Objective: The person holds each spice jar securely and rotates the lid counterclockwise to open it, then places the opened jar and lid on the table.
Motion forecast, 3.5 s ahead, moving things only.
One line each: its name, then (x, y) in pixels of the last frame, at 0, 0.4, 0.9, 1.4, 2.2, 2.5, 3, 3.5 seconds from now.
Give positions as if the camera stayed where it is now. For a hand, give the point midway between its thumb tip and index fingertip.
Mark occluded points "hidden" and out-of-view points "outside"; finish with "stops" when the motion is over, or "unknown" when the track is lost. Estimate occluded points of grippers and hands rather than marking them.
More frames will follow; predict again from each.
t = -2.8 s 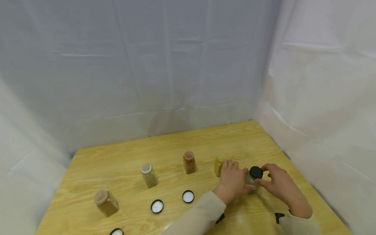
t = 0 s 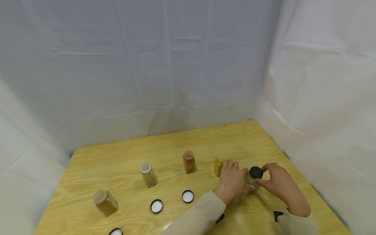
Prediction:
black spice jar lid: (256, 172) (257, 172) (257, 171) (267, 175) (267, 190) (265, 193) (262, 192) (265, 199)
right hand: (251, 174) (246, 170) (246, 169) (255, 173) (256, 186) (255, 189) (252, 189) (257, 196)

